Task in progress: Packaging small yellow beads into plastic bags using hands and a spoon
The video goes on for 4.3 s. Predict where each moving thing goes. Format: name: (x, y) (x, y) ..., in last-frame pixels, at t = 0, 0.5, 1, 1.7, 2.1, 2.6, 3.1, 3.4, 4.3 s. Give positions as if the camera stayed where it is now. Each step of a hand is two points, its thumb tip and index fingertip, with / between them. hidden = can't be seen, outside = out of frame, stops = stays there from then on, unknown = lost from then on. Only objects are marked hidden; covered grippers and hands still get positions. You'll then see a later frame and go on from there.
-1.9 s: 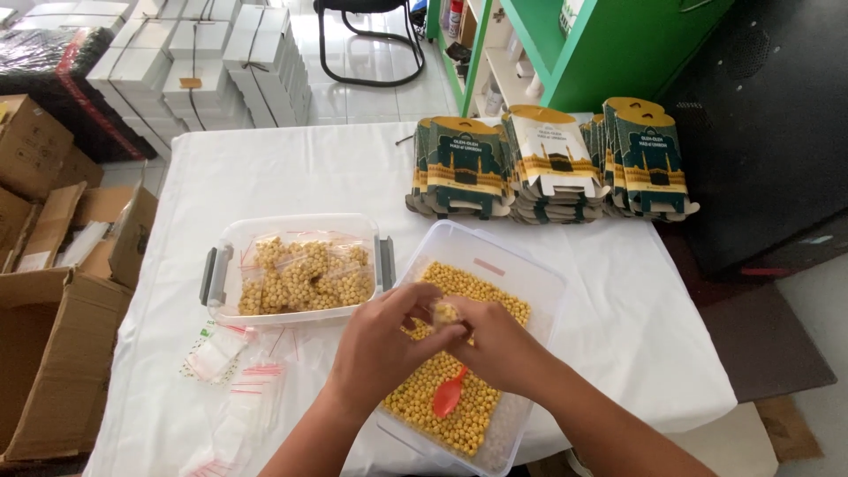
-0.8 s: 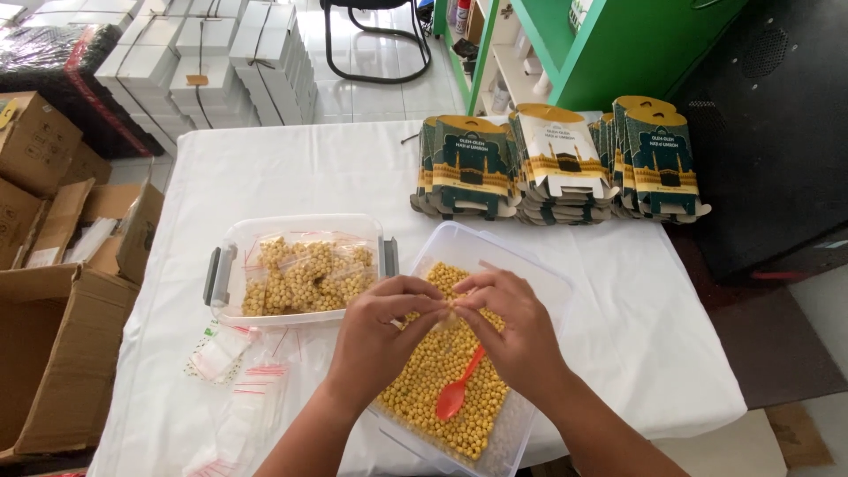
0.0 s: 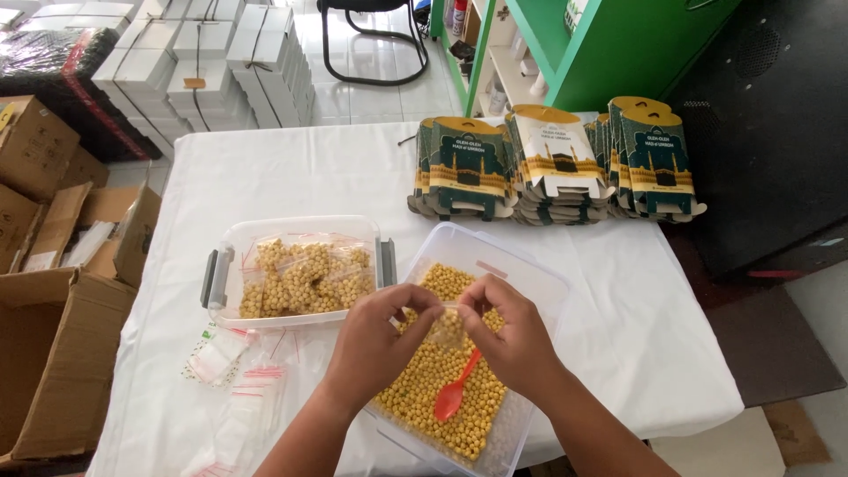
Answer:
small clear zip bag: (448, 326) (446, 332) (444, 327) (442, 327) (302, 258) hidden hidden hidden hidden
small clear zip bag: hidden hidden hidden hidden hidden hidden outside (136, 472) hidden
left hand: (439, 310)/(441, 312) (442, 315)/(440, 319) (441, 311)/(439, 313) (434, 306)/(433, 310) (303, 256)/(285, 230) (209, 466)/(201, 446) (194, 474)/(193, 468) (150, 446)/(163, 442) (439, 321)/(439, 324)
right hand: (462, 307)/(466, 319) (449, 314)/(455, 328) (451, 311)/(459, 323) (457, 305)/(462, 318) (446, 313)/(453, 322) (444, 322)/(455, 333) (442, 320)/(454, 329) (438, 326)/(450, 335) (440, 322)/(455, 339)

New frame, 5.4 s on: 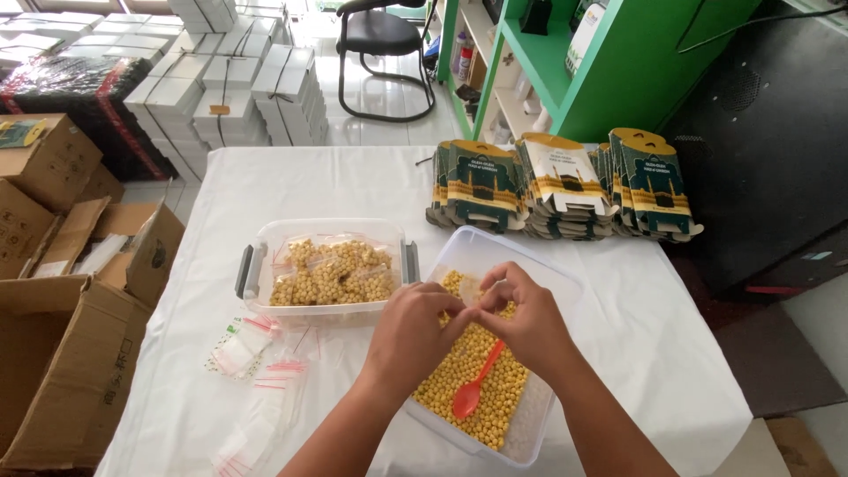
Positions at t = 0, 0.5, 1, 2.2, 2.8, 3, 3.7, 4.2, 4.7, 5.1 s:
red plastic spoon: (474, 386) (474, 386) (474, 386) (474, 386) (474, 386) (474, 386) (460, 342) (462, 389) (529, 297) (523, 286)
small clear zip bag: (468, 291) (473, 302) (463, 289) (467, 315) (463, 319) (457, 302) (462, 295) (456, 298) (463, 310) (462, 309)
left hand: (472, 313)/(466, 318) (471, 308)/(466, 314) (464, 296)/(463, 308) (483, 318)/(483, 291) (474, 325)/(479, 309) (467, 309)/(466, 293) (470, 303)/(467, 281) (470, 305)/(467, 279) (474, 315)/(469, 295) (475, 315)/(465, 294)
right hand: (465, 317)/(482, 294) (457, 316)/(476, 296) (472, 300)/(465, 303) (466, 298)/(489, 315) (461, 311)/(485, 322) (499, 287)/(492, 311) (495, 346)/(496, 356) (479, 386)/(476, 389) (557, 287)/(551, 308) (548, 284)/(563, 301)

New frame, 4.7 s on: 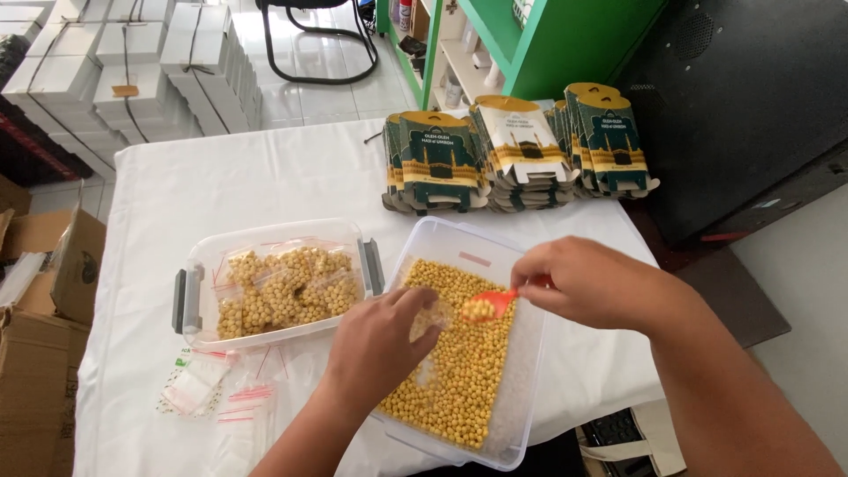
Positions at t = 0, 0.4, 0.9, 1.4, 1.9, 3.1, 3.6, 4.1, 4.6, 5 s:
red plastic spoon: (497, 302) (490, 291) (462, 394) (495, 305) (457, 359) (482, 297) (462, 397) (482, 357) (463, 309) (459, 388)
left hand: (441, 323)/(434, 302) (442, 324)/(430, 302) (442, 329)/(438, 311) (441, 335)/(436, 314) (440, 330)/(433, 312) (439, 331)/(436, 312) (441, 329)/(437, 306) (425, 332)/(445, 289) (433, 334)/(442, 281) (450, 336)/(434, 316)
right hand: (525, 289)/(521, 308) (515, 285)/(532, 301) (478, 374)/(495, 385) (513, 296)/(521, 309) (478, 359)/(475, 352) (519, 296)/(530, 320) (479, 363)/(489, 385) (494, 349)/(498, 358) (487, 296)/(494, 314) (459, 374)/(459, 351)

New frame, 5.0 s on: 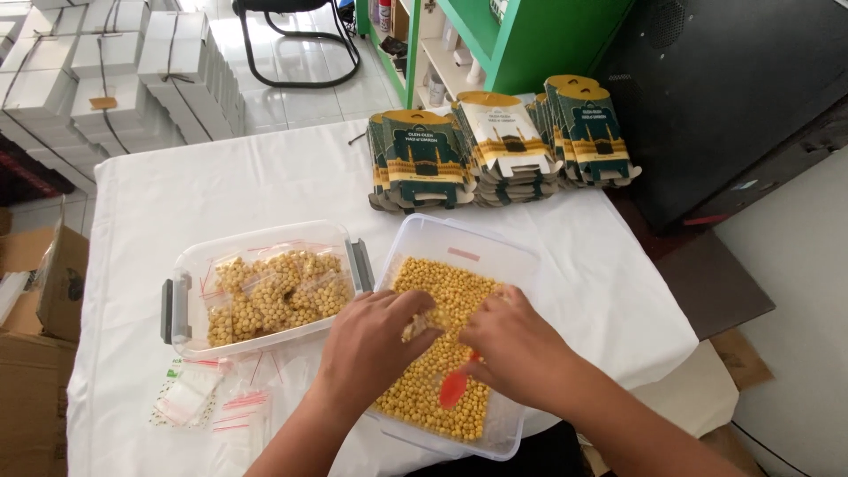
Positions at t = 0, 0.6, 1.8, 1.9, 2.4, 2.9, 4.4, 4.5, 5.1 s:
small clear zip bag: (419, 325) (438, 309) (425, 324) (424, 323) (429, 321) (428, 325) hidden hidden hidden
small clear zip bag: hidden hidden hidden hidden hidden hidden outside outside (439, 322)
left hand: (446, 330)/(430, 311) (423, 306)/(430, 294) (424, 306)/(425, 313) (423, 307)/(425, 309) (421, 308)/(421, 312) (432, 316)/(430, 316) outside outside/(156, 475) (431, 294)/(440, 296)
right hand: (457, 368)/(456, 345) (455, 311)/(449, 318) (435, 313)/(441, 321) (437, 310)/(440, 320) (437, 307)/(447, 319) (431, 316)/(436, 324) (435, 320)/(450, 332) (436, 321)/(450, 332) (445, 312)/(440, 286)

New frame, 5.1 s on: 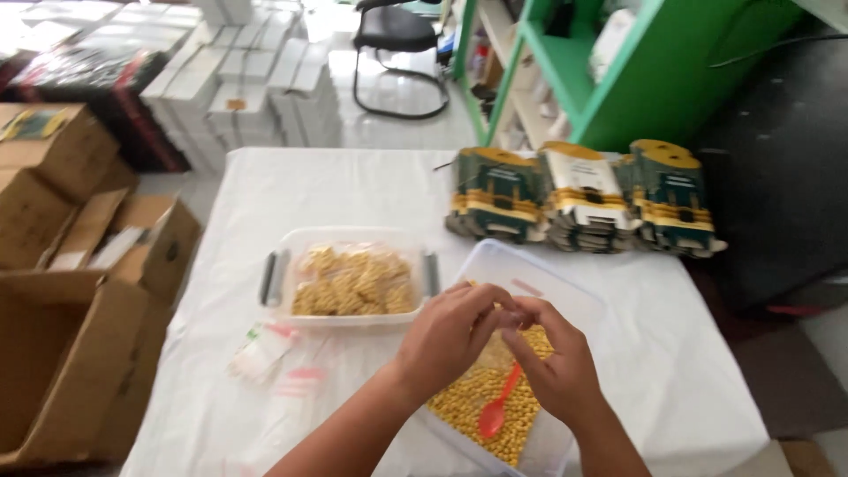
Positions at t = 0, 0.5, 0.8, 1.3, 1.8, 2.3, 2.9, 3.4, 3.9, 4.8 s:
red plastic spoon: (500, 404) (500, 404) (500, 404) (500, 404) (500, 404) (500, 404) (500, 404) (500, 404) (516, 444) (522, 404)
small clear zip bag: (501, 338) (500, 317) (492, 316) (508, 311) (510, 310) (505, 330) (516, 332) (507, 329) (497, 313) (495, 317)
left hand: (500, 310)/(507, 313) (504, 311)/(505, 315) (501, 312)/(505, 310) (513, 328)/(506, 316) (500, 317)/(490, 332) (502, 327)/(498, 334) (522, 346)/(529, 321) (525, 347)/(518, 320) (518, 328)/(502, 307) (518, 336)/(506, 307)
right hand: (507, 330)/(505, 308) (518, 318)/(511, 328) (506, 321)/(503, 336) (503, 323)/(511, 341) (513, 323)/(521, 340) (507, 321)/(499, 315) (511, 324)/(514, 309) (550, 322)/(529, 309) (535, 401)/(539, 414) (525, 376)/(534, 388)

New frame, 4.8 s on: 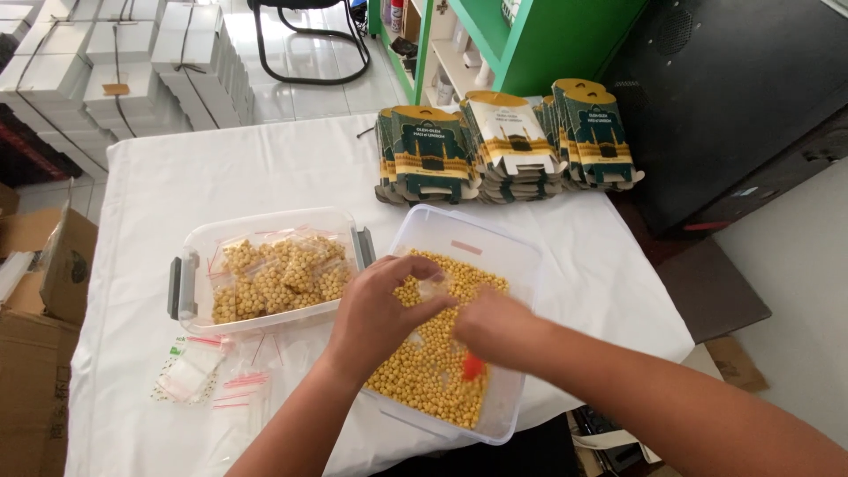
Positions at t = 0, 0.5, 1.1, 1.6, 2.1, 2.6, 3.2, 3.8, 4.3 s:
red plastic spoon: (473, 364) (474, 364) (473, 278) (415, 331) (460, 345) (473, 277) (448, 385) (507, 281) (503, 269)
small clear zip bag: (429, 288) (436, 292) (436, 304) (425, 276) (430, 296) (435, 304) (427, 292) (439, 304) (437, 288)
right hand: (473, 336)/(482, 347) (485, 352)/(477, 353) (503, 272)/(512, 286) (436, 323)/(439, 330) (478, 340)/(468, 342) (504, 278)/(511, 288) (460, 371)/(458, 380) (529, 272)/(521, 283) (543, 264)/(547, 282)

